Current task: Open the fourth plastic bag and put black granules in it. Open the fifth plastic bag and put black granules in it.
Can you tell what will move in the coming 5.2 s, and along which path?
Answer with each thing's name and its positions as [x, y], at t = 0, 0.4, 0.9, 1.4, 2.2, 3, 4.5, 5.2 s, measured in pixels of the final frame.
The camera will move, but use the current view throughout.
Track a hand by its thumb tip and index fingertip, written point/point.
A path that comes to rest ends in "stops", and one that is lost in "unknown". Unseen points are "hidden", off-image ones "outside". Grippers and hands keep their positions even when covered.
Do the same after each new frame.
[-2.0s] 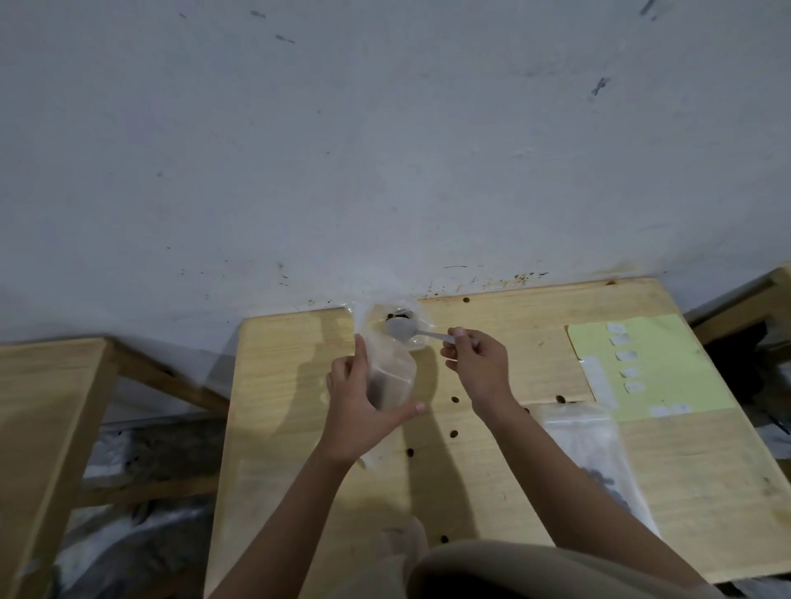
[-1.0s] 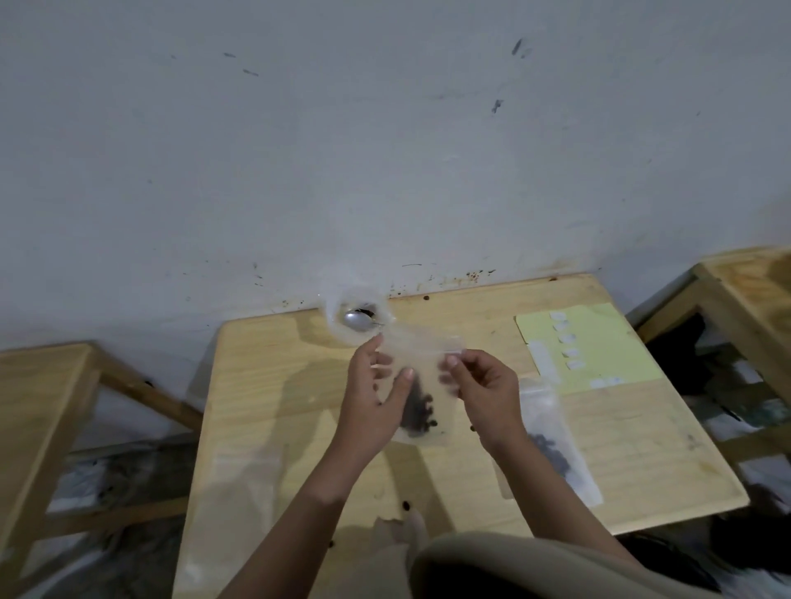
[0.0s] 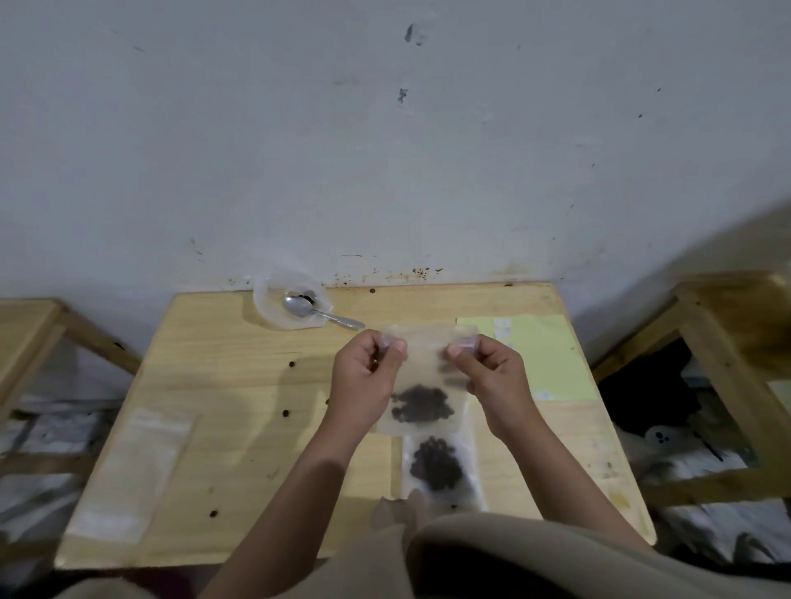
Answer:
clear zip bag with many granules: [424, 382] [420, 382] [417, 381] [437, 415] [442, 440] stops
clear zip bag with few granules: [134, 474] [134, 474] [134, 474] [134, 474] [134, 474] [145, 469] [204, 406] [202, 370]
left hand: [398, 344]/[390, 360] [412, 357]/[412, 355] [395, 353]/[397, 355] [416, 389]/[405, 387] [237, 420]/[220, 403] [120, 438]/[122, 415] [198, 381]/[198, 375] [205, 380]/[188, 330]
right hand: [447, 350]/[445, 355] [422, 357]/[422, 355] [433, 348]/[454, 362] [463, 367]/[461, 380] [319, 395]/[323, 379] [174, 433]/[170, 433] [221, 388]/[208, 390] [240, 370]/[229, 366]

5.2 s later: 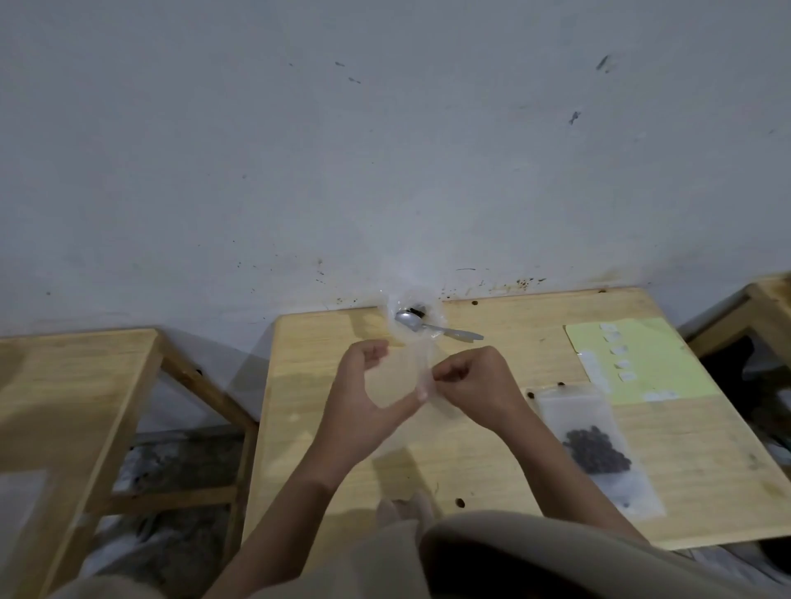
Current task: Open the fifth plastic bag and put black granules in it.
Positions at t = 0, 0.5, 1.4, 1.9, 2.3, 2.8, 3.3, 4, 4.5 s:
metal spoon: [435, 327] [435, 327] [435, 327] [439, 315] [445, 315] [448, 324] [449, 337] [474, 341] [475, 340]
clear zip bag with few granules: [400, 385] [395, 397] [413, 363] [409, 336] [420, 346] [430, 365] [426, 365] [411, 367] [411, 365]
clear plastic bowl: [414, 314] [414, 314] [414, 314] [407, 301] [417, 305] [428, 313] [419, 314] [428, 325] [422, 325]
left hand: [426, 395]/[392, 347] [400, 445]/[361, 353] [430, 398]/[400, 317] [430, 362]/[387, 289] [441, 381]/[396, 295] [442, 403]/[424, 309] [440, 402]/[415, 308] [428, 403]/[397, 317] [428, 399]/[393, 315]
right hand: [433, 384]/[425, 380] [415, 395]/[427, 386] [463, 336]/[468, 332] [452, 309]/[457, 308] [457, 307]/[453, 309] [455, 318]/[452, 320] [473, 342]/[466, 335] [513, 343]/[503, 337] [517, 336]/[505, 331]

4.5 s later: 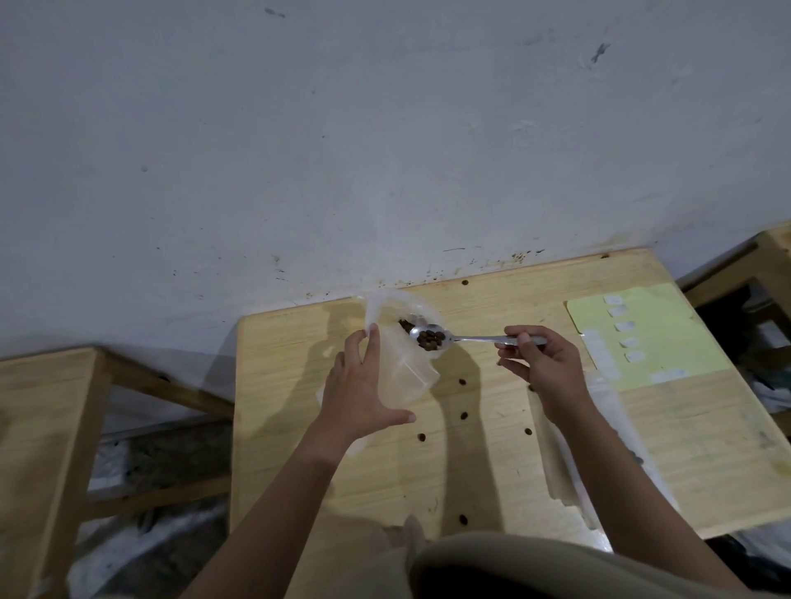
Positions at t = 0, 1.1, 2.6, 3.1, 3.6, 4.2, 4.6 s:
metal spoon: [470, 338] [443, 337] [445, 337] [437, 330] [439, 322] [430, 334] [454, 333]
clear plastic bowl: [408, 320] [409, 314] [390, 314] [403, 316] [403, 316] [399, 314] [395, 312]
left hand: [420, 416]/[373, 319] [435, 419]/[386, 318] [415, 409]/[362, 318] [431, 421]/[376, 324] [438, 432]/[377, 337] [429, 416]/[374, 324] [421, 410]/[367, 321]
right hand: [519, 335]/[505, 332] [469, 350]/[463, 343] [476, 332]/[469, 336] [463, 330]/[456, 332] [455, 337]/[454, 331] [457, 347]/[454, 338] [495, 343]/[491, 335]

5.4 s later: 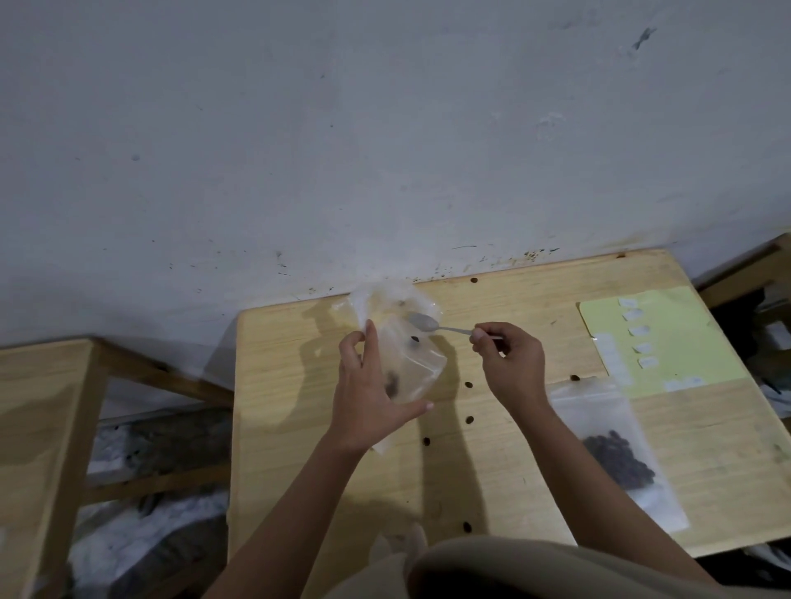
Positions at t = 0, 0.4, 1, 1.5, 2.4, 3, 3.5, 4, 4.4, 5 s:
metal spoon: [451, 329] [436, 316] [440, 319] [445, 322] [451, 321] [458, 319] [451, 315] [445, 317] [449, 317] [455, 320]
clear zip bag with few granules: [405, 369] [416, 369] [418, 371] [422, 370] [424, 366] [432, 367] [424, 373] [420, 360] [426, 357] [433, 371]
clear plastic bowl: [394, 306] [404, 301] [407, 306] [413, 304] [417, 303] [427, 300] [416, 304] [412, 299] [417, 300] [420, 308]
left hand: [437, 406]/[367, 317] [447, 410]/[385, 313] [446, 417]/[388, 318] [447, 416]/[389, 317] [450, 409]/[392, 313] [454, 408]/[401, 312] [452, 410]/[390, 318] [454, 400]/[386, 309] [454, 404]/[395, 305] [449, 411]/[412, 318]
right hand: [477, 329]/[474, 329] [450, 319]/[452, 315] [456, 310]/[457, 317] [455, 330]/[458, 332] [468, 331]/[471, 327] [476, 323]/[473, 337] [470, 326]/[475, 320] [454, 326]/[457, 315] [458, 313]/[458, 315] [467, 305]/[469, 310]

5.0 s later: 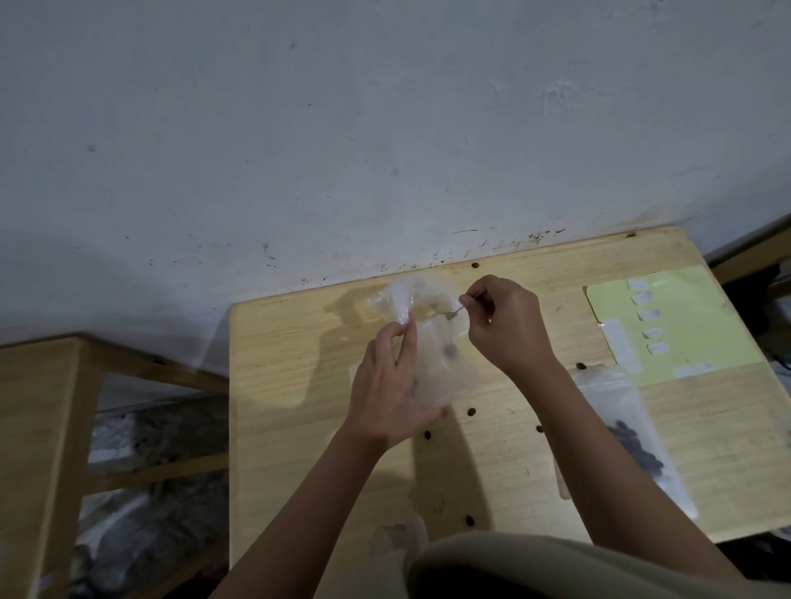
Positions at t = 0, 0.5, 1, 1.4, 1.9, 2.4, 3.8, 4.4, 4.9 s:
metal spoon: [455, 311] [455, 308] [448, 306] [453, 312] [462, 321] [470, 333] [478, 317] [452, 314] [496, 294]
clear zip bag with few granules: [433, 366] [435, 360] [417, 358] [412, 354] [404, 353] [402, 363] [398, 353] stops
clear plastic bowl: [418, 300] [424, 290] [408, 290] [405, 291] [399, 293] [404, 302] [388, 296] [385, 289] [378, 307]
left hand: [450, 406]/[409, 311] [458, 404]/[401, 304] [445, 399]/[386, 302] [441, 394]/[378, 300] [431, 396]/[369, 302] [430, 406]/[373, 310] [432, 391]/[364, 309] [434, 386]/[360, 304] [435, 384]/[360, 303]
right hand: [467, 296]/[469, 301] [467, 321]/[467, 313] [469, 323]/[472, 310] [481, 329]/[482, 314] [494, 338]/[494, 323] [504, 349]/[502, 334] [518, 329]/[511, 315] [498, 325]/[483, 315] [521, 321]/[515, 305]

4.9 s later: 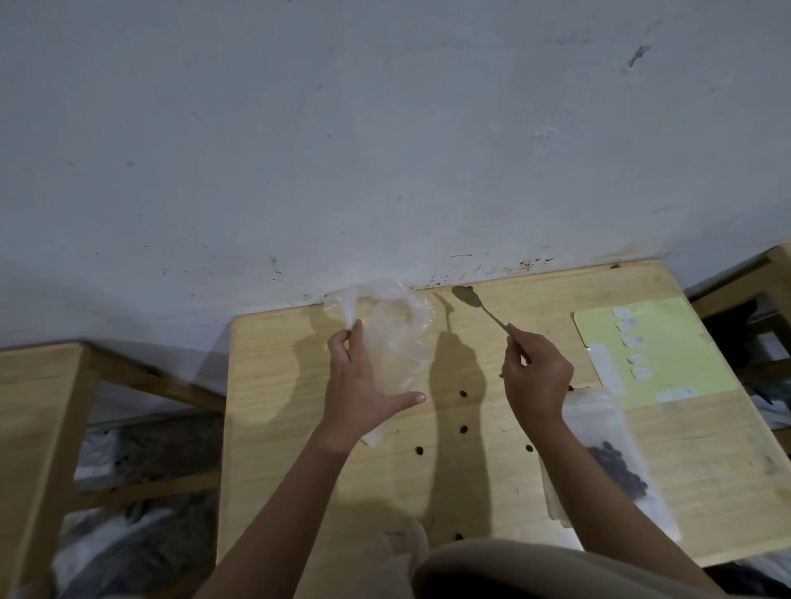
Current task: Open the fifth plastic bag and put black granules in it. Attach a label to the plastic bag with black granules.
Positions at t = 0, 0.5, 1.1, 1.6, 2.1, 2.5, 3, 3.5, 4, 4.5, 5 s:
metal spoon: [489, 315] [451, 330] stops
clear zip bag with few granules: [391, 363] [390, 369] [423, 396] [483, 493] [588, 497] [642, 475] [665, 407] [658, 355] [640, 361] [654, 412] [556, 489]
small white label: [622, 312] [622, 312] [622, 312] [622, 312] [622, 312] [622, 312] [622, 312] [639, 303] [660, 290] [671, 376] [555, 445]
left hand: [429, 398]/[360, 318] [428, 407]/[362, 322] [472, 448]/[381, 342] [456, 437]/[450, 462] [561, 441]/[565, 449] [626, 415]/[632, 418] [639, 374]/[649, 357] [622, 326]/[619, 314] [622, 345]/[610, 317] [622, 370]/[636, 353] [556, 444]/[555, 425]
right hand: [513, 340]/[507, 326] [477, 367]/[470, 355] [454, 375]/[458, 383] [518, 435]/[529, 461] [591, 445]/[608, 459] [663, 418]/[676, 434] [705, 336]/[690, 362] [628, 308]/[625, 311] [663, 290]/[667, 296] [667, 373]/[681, 371] [562, 446]/[595, 435]

